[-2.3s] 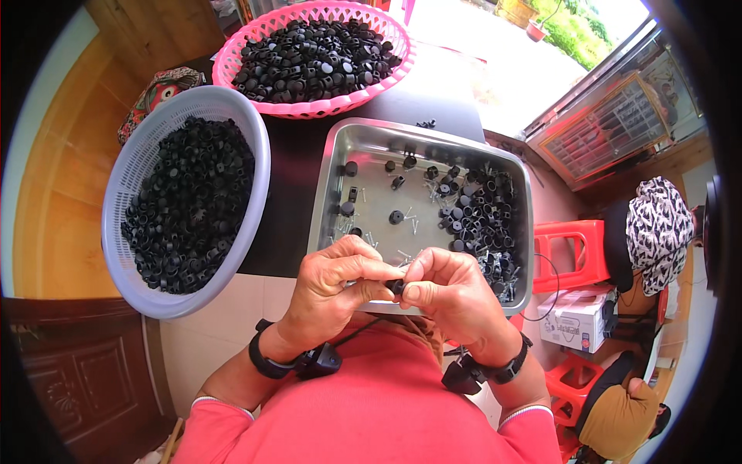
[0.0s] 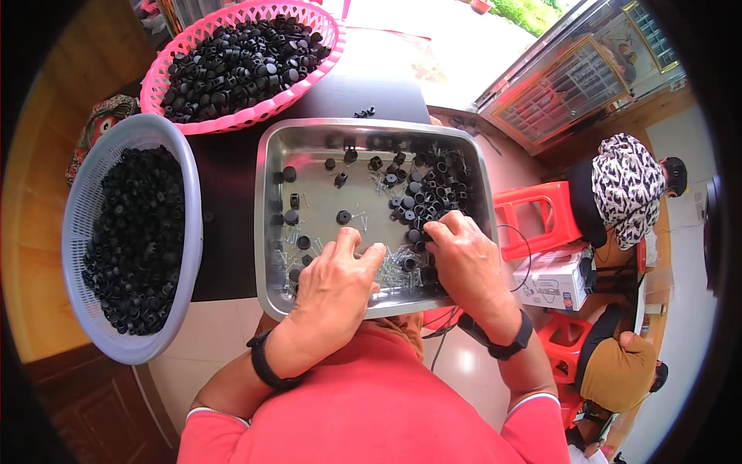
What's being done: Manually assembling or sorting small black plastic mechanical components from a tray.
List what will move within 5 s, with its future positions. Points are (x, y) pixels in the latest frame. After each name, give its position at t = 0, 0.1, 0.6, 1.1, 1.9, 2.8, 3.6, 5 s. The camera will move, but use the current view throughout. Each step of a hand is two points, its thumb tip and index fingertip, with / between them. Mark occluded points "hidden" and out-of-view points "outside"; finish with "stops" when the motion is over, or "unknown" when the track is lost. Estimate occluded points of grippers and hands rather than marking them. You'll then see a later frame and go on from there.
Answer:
small black plastic insert: hidden hidden hidden (341, 263) (348, 258) hidden (358, 260) (359, 262)
left hand: (369, 284)/(376, 254) (366, 283)/(371, 266) (361, 284)/(360, 261) (343, 271)/(350, 252) (351, 266)/(354, 247) (371, 272)/(374, 274) (350, 256)/(359, 249) (359, 277)/(355, 255)
right hand: (434, 247)/(435, 237) (428, 245)/(429, 238) (381, 281)/(377, 265) (383, 280)/(382, 272) (387, 253)/(381, 248) (387, 261)/(387, 254) (384, 262)/(383, 248) (371, 275)/(371, 261)

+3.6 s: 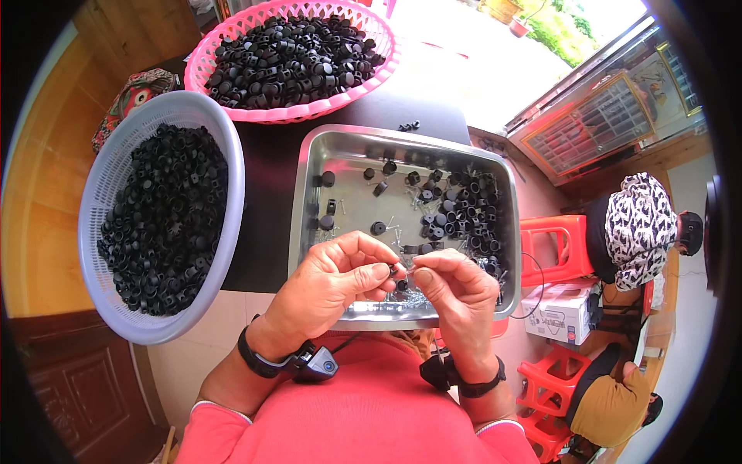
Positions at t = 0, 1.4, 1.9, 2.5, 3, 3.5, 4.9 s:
small black plastic insert: (392, 270) (393, 272) (399, 278) (371, 249) (388, 260) (398, 268) (415, 266)
small metal pin: (409, 270) (394, 265) (398, 272) (368, 243) (387, 252) hidden hidden
round black plastic cap: (409, 249) (409, 249) (409, 249) (412, 250) hidden hidden (380, 263)
left hand: (385, 266)/(394, 260) (392, 287)/(391, 266) (401, 296)/(396, 274) (374, 260)/(366, 243) (386, 266)/(384, 252) (397, 283)/(391, 263) (387, 283)/(385, 249)
right hand: (416, 276)/(417, 261) (402, 286)/(404, 272) (410, 285)/(408, 274) (420, 260)/(422, 245) (401, 271)/(401, 252) (407, 275)/(404, 257) (423, 274)/(420, 257)

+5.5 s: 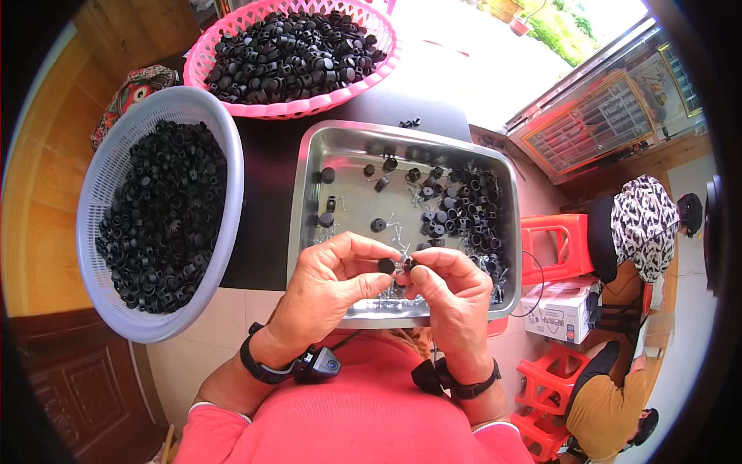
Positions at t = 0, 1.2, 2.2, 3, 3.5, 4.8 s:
round black plastic cap: (386, 266) (389, 265) (395, 274) (397, 272) (399, 276) (399, 280)
left hand: (391, 283)/(394, 254) (390, 281)/(387, 256) (390, 282)/(394, 264) (391, 282)/(390, 264) (392, 282)/(389, 251) (391, 285)/(386, 237)
right hand: (415, 274)/(414, 258) (405, 276)/(407, 258) (405, 280)/(404, 267) (411, 273)/(408, 268) (416, 280)/(413, 273) (420, 278)/(413, 279)

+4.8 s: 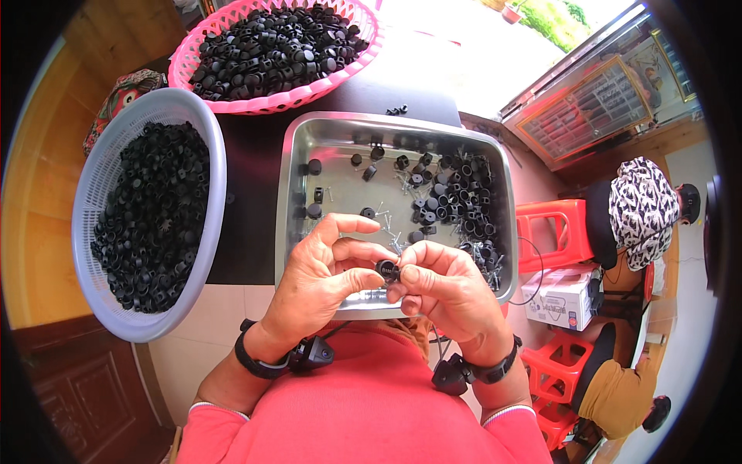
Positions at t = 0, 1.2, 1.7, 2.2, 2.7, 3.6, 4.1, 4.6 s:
round black plastic cap: (388, 270) (386, 269) (387, 269) (386, 274) (389, 281) (397, 288) stops
left hand: (380, 275)/(373, 226) (380, 274)/(371, 231) (381, 273)/(370, 231) (378, 276)/(372, 239) (374, 277)/(381, 248) (387, 287)/(398, 264) (387, 289)/(400, 262) (393, 288)/(406, 268)
right hand: (408, 267)/(402, 269) (405, 269)/(399, 267) (405, 266)/(399, 265) (399, 272)/(398, 272) (397, 282)/(401, 275) (406, 287)/(413, 285) stops

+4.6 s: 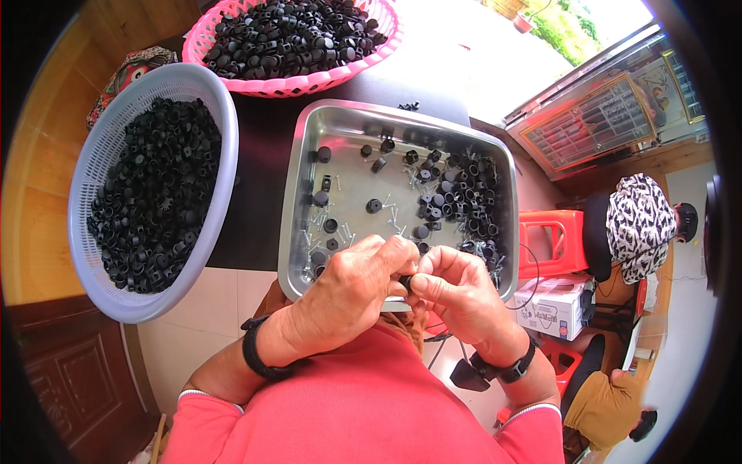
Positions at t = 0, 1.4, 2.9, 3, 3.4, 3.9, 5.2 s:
small black plastic insert: hidden hidden (404, 259) (405, 258) (428, 247) hidden (398, 235)
left hand: (398, 281)/(413, 260) (352, 250)/(354, 225) (396, 268)/(412, 241) (397, 267)/(413, 242) (426, 263)/(428, 239) (446, 250)/(445, 247) (401, 240)/(395, 233)
right hand: (417, 277)/(421, 280) (404, 215)/(401, 195) (416, 260)/(411, 255) (417, 261)/(411, 256) (449, 249)/(438, 239) (462, 254)/(455, 250) (456, 244)/(458, 234)

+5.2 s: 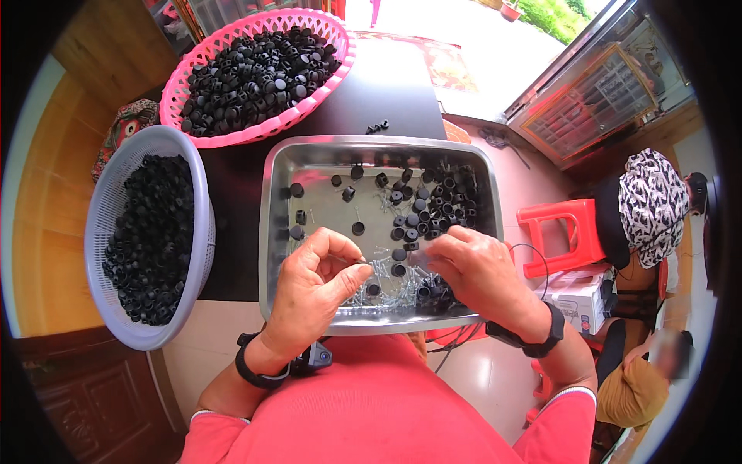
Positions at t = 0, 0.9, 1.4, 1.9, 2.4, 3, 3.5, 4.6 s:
small black plastic insert: (364, 263) (342, 264) (357, 278) (378, 290) hidden hidden (313, 262) (356, 285)
small metal pin: hidden (397, 276) (371, 277) (379, 286) hidden hidden hidden hidden
left hand: (367, 268)/(361, 261) (341, 276)/(338, 255) (359, 293)/(356, 266) (373, 301)/(375, 298) (360, 282)/(361, 281) (314, 258)/(313, 238) (313, 270)/(316, 248) (357, 297)/(352, 275)
right hand: (435, 262)/(435, 252) (407, 282)/(409, 275) (377, 285)/(378, 277) (388, 293)/(391, 288) (405, 293)/(404, 288) (394, 296)/(394, 288) (355, 269)/(352, 261) (375, 281)/(373, 274)

